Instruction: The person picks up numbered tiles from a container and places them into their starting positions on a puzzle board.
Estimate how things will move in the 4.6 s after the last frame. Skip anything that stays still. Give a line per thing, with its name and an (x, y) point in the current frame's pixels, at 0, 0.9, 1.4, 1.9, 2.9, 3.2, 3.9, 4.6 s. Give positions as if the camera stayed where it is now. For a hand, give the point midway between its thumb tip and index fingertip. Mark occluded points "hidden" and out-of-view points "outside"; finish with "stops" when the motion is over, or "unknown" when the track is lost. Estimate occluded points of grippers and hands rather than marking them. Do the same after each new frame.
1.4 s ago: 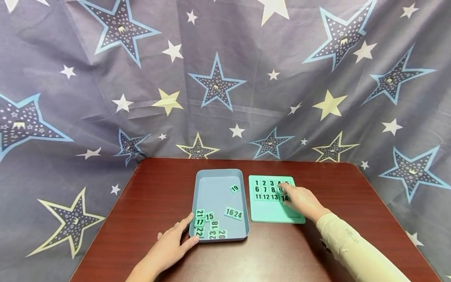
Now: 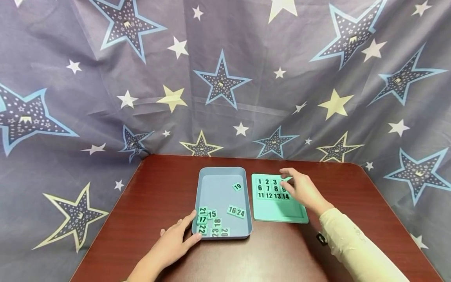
green number tile 15: (212, 215) (210, 211) (238, 195) (296, 196) stops
right hand: (274, 176) (203, 210) (231, 191) (287, 190) (287, 197) (287, 194) (236, 185) (227, 186)

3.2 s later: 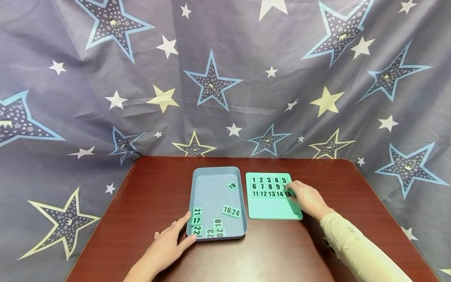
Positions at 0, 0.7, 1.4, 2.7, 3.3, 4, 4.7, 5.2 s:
green number tile 16: (227, 210) (227, 210) (227, 210) (260, 202) (256, 200) stops
right hand: (281, 193) (230, 185) (222, 186) (252, 197) (249, 196) (240, 175) (197, 214) (229, 185)

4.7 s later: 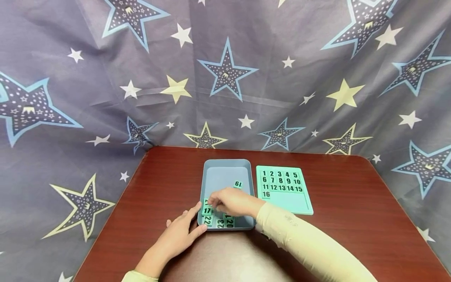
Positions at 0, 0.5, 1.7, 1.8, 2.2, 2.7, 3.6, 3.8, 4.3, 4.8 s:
green number tile 17: (207, 211) (207, 211) (208, 210) (209, 210) (209, 208) (208, 211) (276, 196) stops
right hand: (209, 206) (241, 178) (207, 211) (207, 210) (208, 209) (204, 210) (268, 192) (269, 191) (280, 179) (258, 185)

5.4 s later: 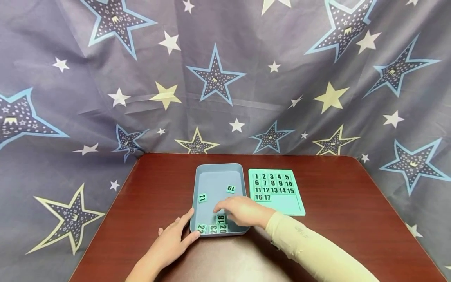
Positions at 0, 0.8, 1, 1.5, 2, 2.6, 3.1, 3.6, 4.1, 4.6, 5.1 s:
green number tile 18: (221, 219) (247, 193) (277, 191) (276, 197) stops
green number tile 19: (231, 189) (231, 189) (231, 189) (231, 189) (231, 189) (229, 191) (228, 192) (224, 196) (283, 188) (284, 198) (284, 197)
right hand: (217, 211) (238, 193) (265, 188) (269, 193) (269, 192) (219, 190) (218, 193) (218, 192) (274, 184) (278, 194) (283, 187)

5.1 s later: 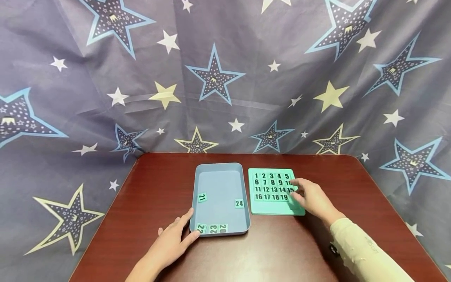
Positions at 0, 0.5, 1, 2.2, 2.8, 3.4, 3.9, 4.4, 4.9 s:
green number tile 20: (223, 229) (223, 229) (223, 229) (225, 212) (241, 201) (293, 198) stops
right hand: (283, 187) (246, 187) (201, 212) (220, 209) (234, 197) (284, 194) (285, 193) (285, 194) (216, 193)

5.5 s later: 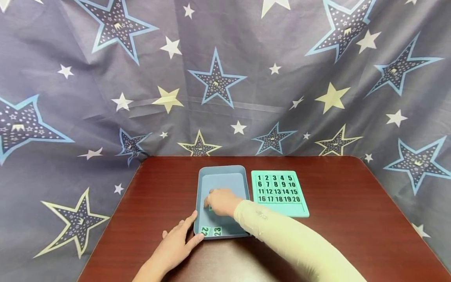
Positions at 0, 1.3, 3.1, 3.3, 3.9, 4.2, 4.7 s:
green number tile 21: (209, 204) (262, 206) stops
green number tile 22: (205, 231) (205, 231) (207, 225) (217, 214) (226, 203) (272, 201) (271, 207)
right hand: (203, 204) (255, 202) (200, 223) (208, 214) (220, 198) (261, 197) (263, 200)

